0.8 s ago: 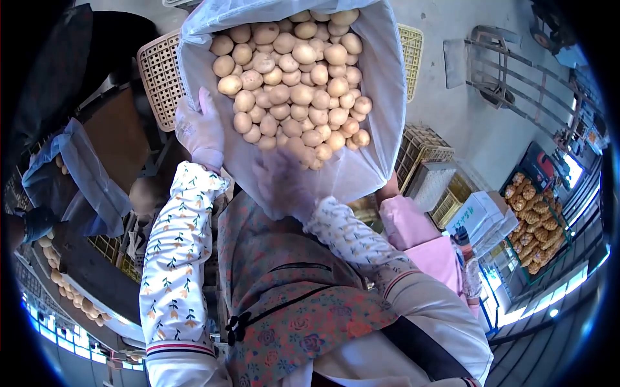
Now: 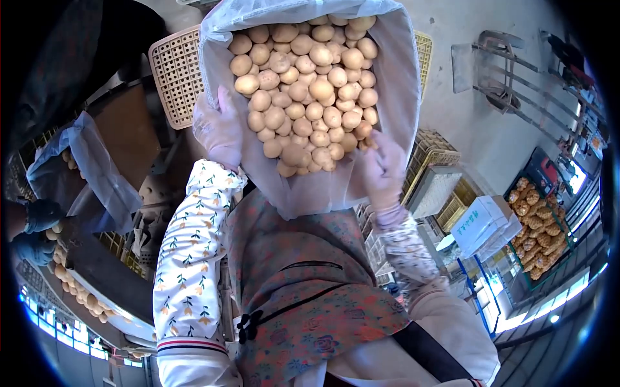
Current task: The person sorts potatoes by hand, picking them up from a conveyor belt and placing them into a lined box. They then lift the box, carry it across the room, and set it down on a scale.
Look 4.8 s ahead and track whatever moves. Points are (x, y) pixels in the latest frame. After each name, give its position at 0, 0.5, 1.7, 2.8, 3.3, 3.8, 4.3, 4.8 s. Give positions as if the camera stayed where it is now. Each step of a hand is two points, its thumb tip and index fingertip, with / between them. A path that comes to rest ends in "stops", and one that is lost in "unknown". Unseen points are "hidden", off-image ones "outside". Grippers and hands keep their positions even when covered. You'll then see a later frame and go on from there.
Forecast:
white-lined cardboard box of potatoes: (308, 100) (316, 94) (303, 98) (303, 138) (297, 118) stops
left hand: (224, 87)/(214, 100) (225, 85)/(213, 94) (197, 107)/(189, 102) (184, 158)/(182, 139) (206, 87)/(180, 77) (196, 77)/(182, 69) (206, 75)/(186, 73) (208, 74)/(184, 72)
right hand: (358, 155)/(363, 139) (402, 171)/(422, 157) (370, 165)/(373, 167) (414, 107)/(405, 87) (402, 49)/(391, 32) (353, 78)/(356, 46) (263, 160)/(259, 143) (262, 133)/(263, 118)

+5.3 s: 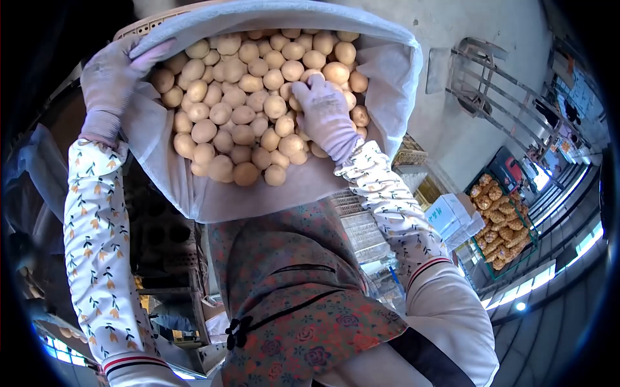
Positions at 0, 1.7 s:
left hand: (165, 48)/(141, 43) (214, 106)/(197, 94)
right hand: (299, 108)/(298, 89) (451, 210)/(449, 202)

